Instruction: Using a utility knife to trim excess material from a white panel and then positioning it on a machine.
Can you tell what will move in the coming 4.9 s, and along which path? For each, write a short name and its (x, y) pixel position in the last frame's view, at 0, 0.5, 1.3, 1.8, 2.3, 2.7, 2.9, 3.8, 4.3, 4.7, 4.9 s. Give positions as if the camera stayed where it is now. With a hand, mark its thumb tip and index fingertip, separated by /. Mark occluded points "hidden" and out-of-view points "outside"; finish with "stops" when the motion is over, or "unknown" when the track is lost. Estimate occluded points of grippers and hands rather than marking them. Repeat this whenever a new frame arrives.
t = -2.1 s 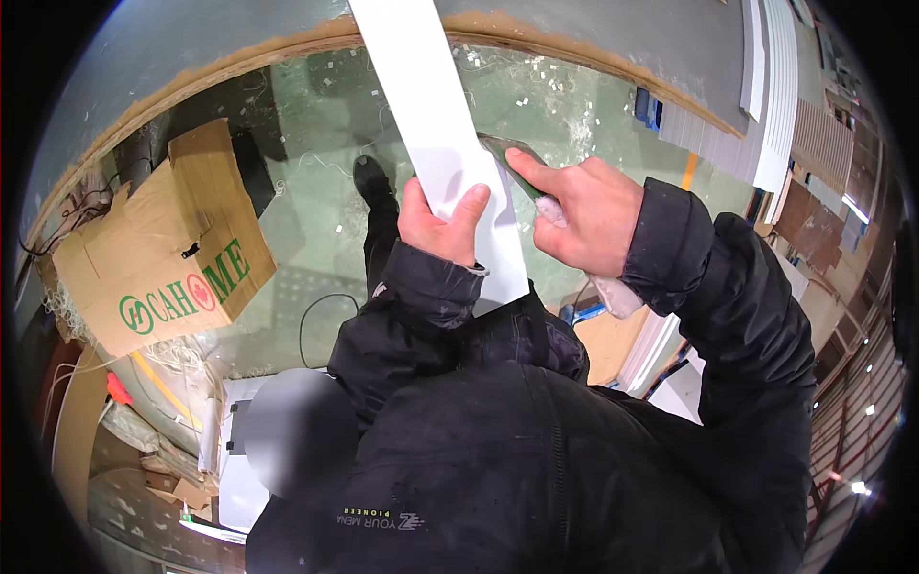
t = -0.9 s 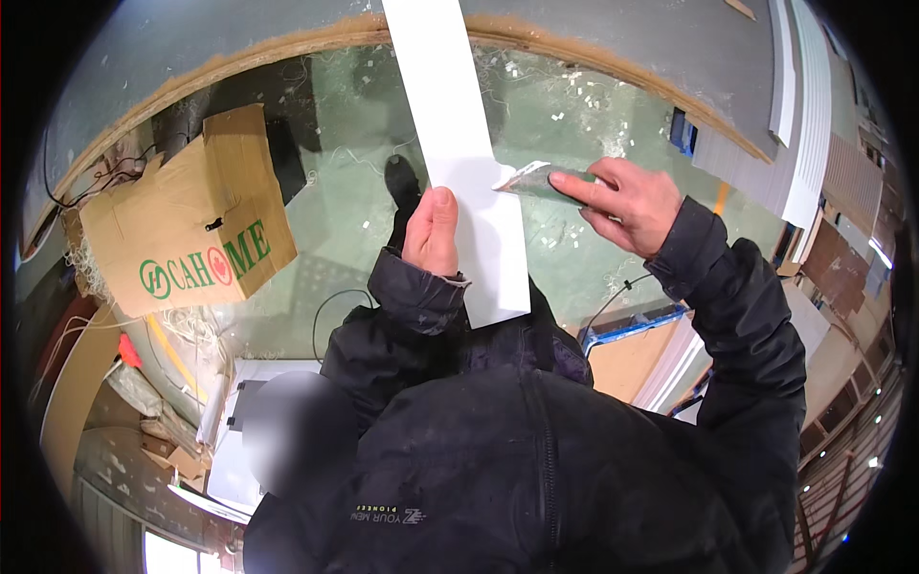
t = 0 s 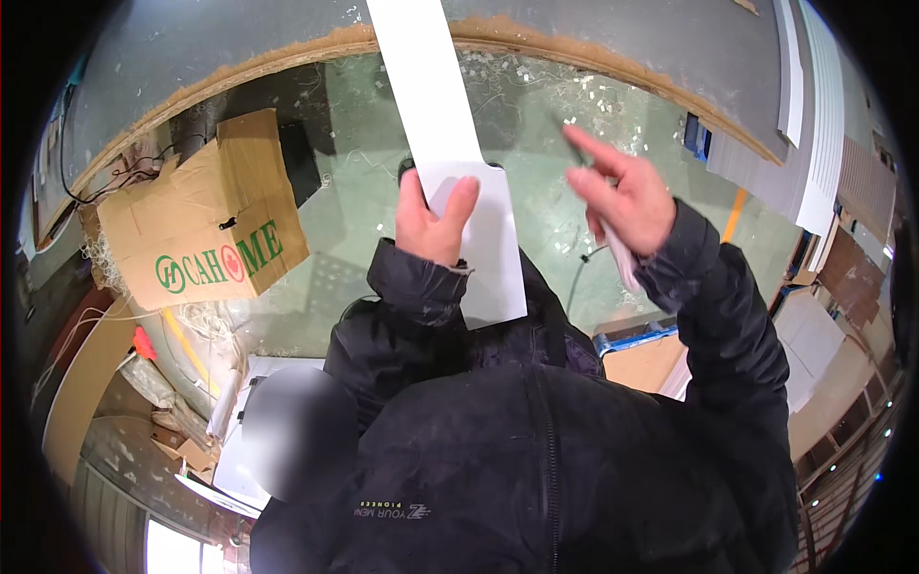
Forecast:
long white notched panel: (438, 122) (450, 121) (506, 23) (569, 45) (551, 24) outside outside outside outside outside outside
green knife with white wrapped handle: (596, 194) (596, 243) (640, 338) (644, 213) (641, 133) (592, 22) outside outside outside outside outside
left hand: (454, 172)/(458, 170) (468, 169)/(456, 165) (587, 182)/(554, 158) outside outside outside outside outside outside outside outside
right hand: (570, 180)/(561, 133) (590, 254)/(578, 212) (617, 343)/(646, 314) (632, 232)/(648, 199) (633, 150)/(639, 114) (591, 34)/(589, 5) outside (496, 12)/outside (543, 18)/outside outside outside

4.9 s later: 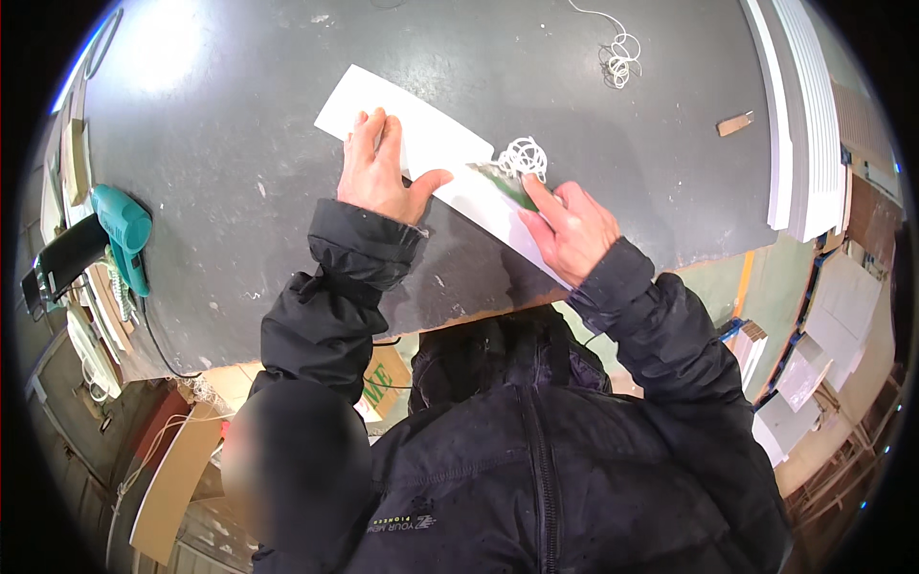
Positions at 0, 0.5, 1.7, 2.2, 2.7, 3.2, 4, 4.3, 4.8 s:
long white notched panel: (491, 210) (488, 205) (478, 191) (493, 206) (514, 219) (502, 210) (491, 204) (516, 218) (538, 237)
green knife with white wrapped handle: (534, 205) (532, 185) (447, 125) (489, 150) (552, 204) (535, 218) (520, 241) (578, 272) (679, 288)
left hand: (443, 174)/(391, 119) (442, 179)/(392, 122) (454, 208)/(410, 132) (449, 205)/(408, 129) (438, 197)/(396, 129) (453, 206)/(435, 129) (462, 211)/(435, 136) (458, 206)/(432, 133) (434, 193)/(413, 122)
right hand: (531, 218)/(530, 182) (539, 204)/(532, 166) (426, 111)/(428, 93) (482, 159)/(480, 126) (539, 204)/(529, 167) (526, 207)/(525, 173) (514, 240)/(533, 203) (571, 280)/(572, 232) (653, 280)/(671, 232)

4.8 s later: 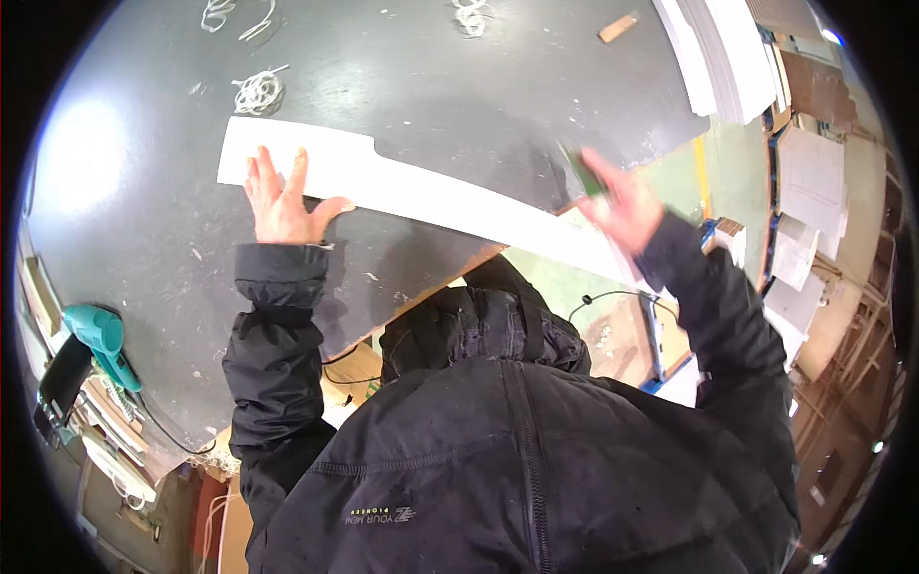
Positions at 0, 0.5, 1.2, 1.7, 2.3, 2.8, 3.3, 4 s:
long white notched panel: (452, 204) (458, 211) (473, 541) outside (842, 444) (787, 147) outside outside
green knife with white wrapped handle: (600, 198) (474, 92) stops
left hand: (342, 202)/(299, 147) (358, 205)/(328, 200) (540, 427)/(552, 390) (596, 471)/(601, 396) unknown
right hand: (581, 202)/(583, 149) (610, 276)/(617, 262) (557, 340)/(568, 312) (590, 392)/(642, 348) (687, 306)/(711, 267) (696, 245)/(691, 241) (684, 114)/(680, 101) (681, 131)/(673, 134)

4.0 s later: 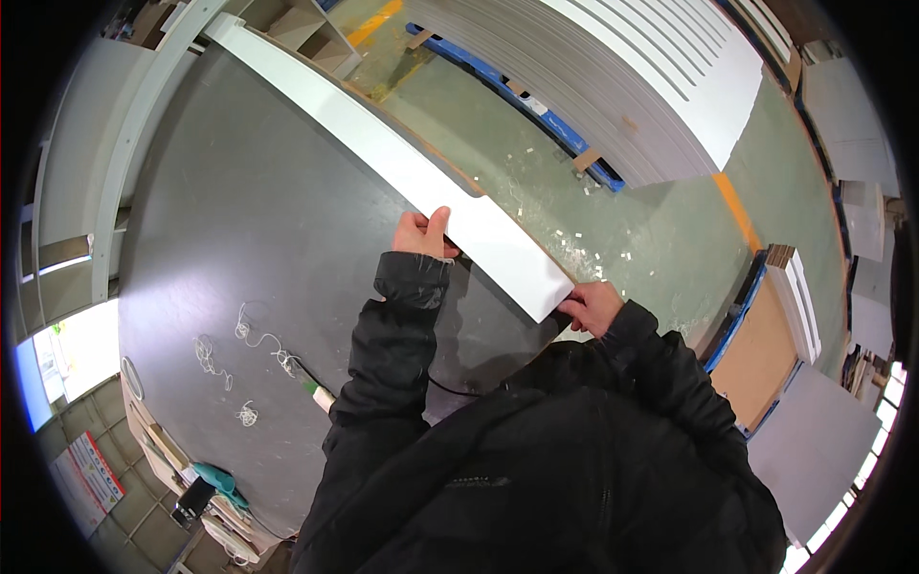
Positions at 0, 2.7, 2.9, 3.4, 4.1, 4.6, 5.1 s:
long white notched panel: (388, 155) hidden hidden (670, 389) hidden hidden hidden
long white notched panel: hidden (807, 336) (803, 349) (687, 459) (559, 572) outside outside
left hand: (445, 209)/(436, 223) (800, 293)/(803, 285) (803, 290)/(807, 285) (758, 400)/(753, 413) (624, 571)/outside outside outside
right hand: (563, 305)/(562, 306) (704, 322)/(703, 317) (688, 309)/(686, 300) (663, 426)/(650, 413) (462, 565)/(462, 559) outside outside

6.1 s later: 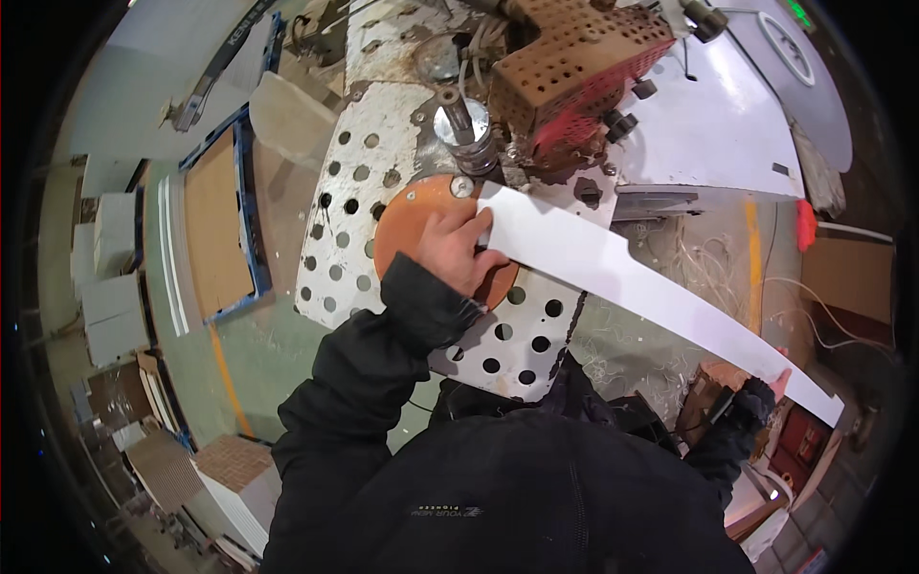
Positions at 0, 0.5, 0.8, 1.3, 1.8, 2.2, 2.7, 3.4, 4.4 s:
long white notched panel: (668, 301) (685, 275) (690, 269) (696, 266) (698, 264) (689, 255) (670, 252) (622, 276) (565, 261)
left hand: (497, 259)/(486, 215) (510, 244)/(492, 200) (519, 241)/(500, 196) (521, 238)/(506, 201) (520, 241)/(504, 202) (511, 243)/(489, 203) (483, 240)/(460, 201) (431, 232)/(416, 188) (379, 204)/(371, 162)
right hand: (788, 368)/(781, 347) (807, 331)/(800, 312) (811, 322)/(804, 305) (817, 321)/(809, 303) (817, 316)/(810, 299) (815, 299)/(807, 283) (803, 289)/(794, 272) (774, 340)/(767, 321) (746, 359)/(740, 336)

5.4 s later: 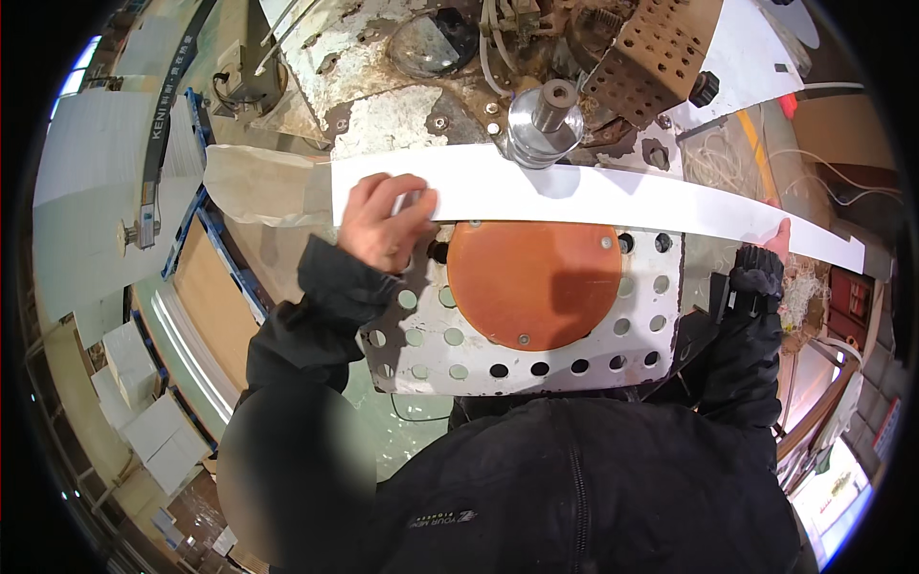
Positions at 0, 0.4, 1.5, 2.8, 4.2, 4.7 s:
long white notched panel: (596, 195) (575, 196) (574, 196) (545, 190) (527, 187) (514, 187)
left hand: (419, 221)/(435, 193) (466, 220)/(463, 179) (391, 215)/(385, 179) (417, 208)/(419, 189) (469, 214)/(456, 200) (485, 217)/(472, 198)
right hand: (784, 219)/(766, 196) (773, 220)/(755, 199) (709, 242)/(730, 203) (636, 233)/(660, 189) (686, 243)/(717, 193) (656, 239)/(691, 188)

